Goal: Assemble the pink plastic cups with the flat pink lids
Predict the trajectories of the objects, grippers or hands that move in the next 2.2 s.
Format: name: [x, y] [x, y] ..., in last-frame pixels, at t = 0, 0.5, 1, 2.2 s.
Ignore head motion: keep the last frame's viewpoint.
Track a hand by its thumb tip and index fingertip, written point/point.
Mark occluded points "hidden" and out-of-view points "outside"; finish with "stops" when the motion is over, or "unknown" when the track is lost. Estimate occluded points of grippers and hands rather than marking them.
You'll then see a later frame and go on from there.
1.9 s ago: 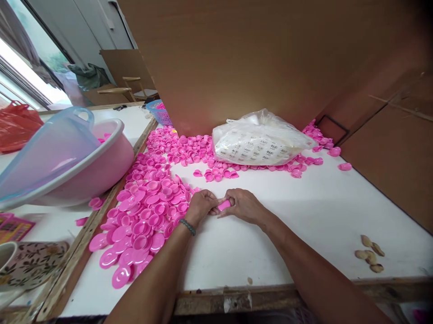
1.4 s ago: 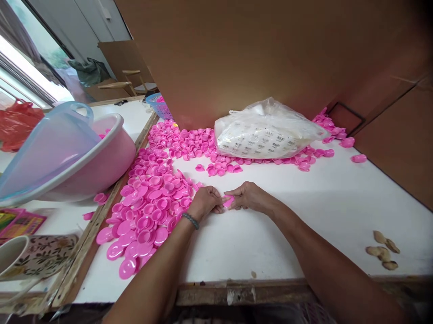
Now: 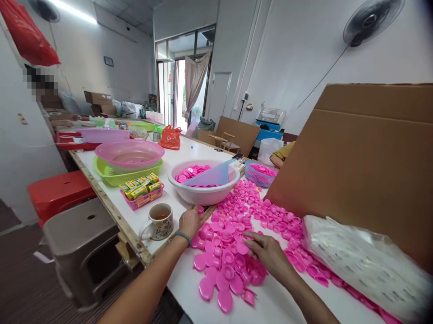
translucent blue plastic scoop: [213, 176] [213, 176] [237, 155] [318, 316]
bunch of assembled pink cups: [225, 259] [225, 259] [225, 259] [237, 257]
left hand: [206, 215]/[200, 210] [203, 212]/[202, 211] [204, 212]/[201, 211] [232, 307]/[225, 245]
right hand: [247, 238]/[243, 233] [224, 160]/[227, 166] [261, 145]/[262, 149] outside

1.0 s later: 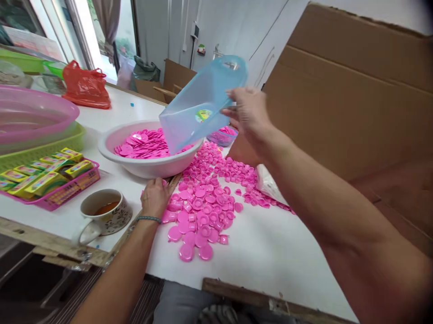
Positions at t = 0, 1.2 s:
translucent blue plastic scoop: [202, 106] [271, 233]
left hand: [168, 184]/[164, 184] [211, 253]/[198, 210]
right hand: [229, 91]/[230, 97] [291, 251]/[284, 250]

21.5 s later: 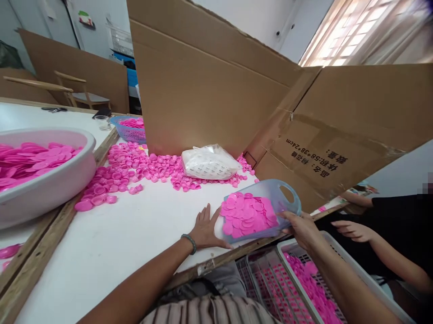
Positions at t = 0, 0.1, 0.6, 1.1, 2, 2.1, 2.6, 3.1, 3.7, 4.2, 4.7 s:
translucent blue plastic scoop: [260, 210] [262, 208] [255, 196] [245, 183] [153, 166] [134, 162] [73, 151] hidden hidden hidden hidden
white plastic bag of label sheets: [210, 163] [210, 163] [210, 163] [210, 163] [210, 163] [210, 163] [210, 163] [209, 166] [206, 166] [206, 165] [208, 152]
bunch of flat pink lids: [248, 214] [244, 213] [220, 207] [212, 207] stops
left hand: [231, 249]/[219, 208] [232, 247]/[221, 206] [226, 239]/[215, 204] [214, 220]/[202, 197] unknown
right hand: [278, 214]/[280, 213] [277, 211]/[278, 211] [265, 202]/[265, 206] [250, 187]/[250, 190] [174, 170]/[173, 167] [168, 185]/[176, 176] [218, 189]/[212, 188] [241, 179]/[241, 174] [231, 176]/[233, 170] [229, 175]/[229, 170] [218, 173]/[219, 166]

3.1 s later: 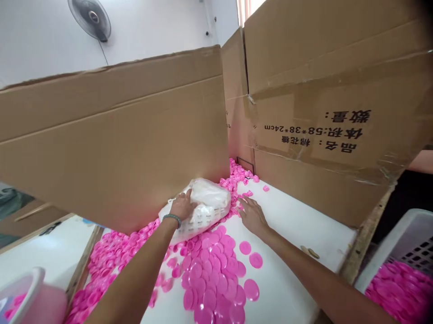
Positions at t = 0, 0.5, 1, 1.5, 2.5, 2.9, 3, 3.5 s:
white plastic bag of label sheets: [200, 207] [196, 211] [193, 213] [183, 200] [184, 195] [184, 197] stops
left hand: [198, 201]/[192, 191] [183, 189]/[184, 192] [183, 186]/[181, 190] [174, 172]/[171, 174] [175, 170]/[172, 170] [177, 174]/[174, 173] [178, 176]/[175, 176] [176, 174]/[174, 172]
right hand: [240, 209]/[238, 199] [229, 206]/[229, 195] [225, 209]/[225, 199] [210, 215]/[208, 203] [191, 206]/[195, 194] unknown

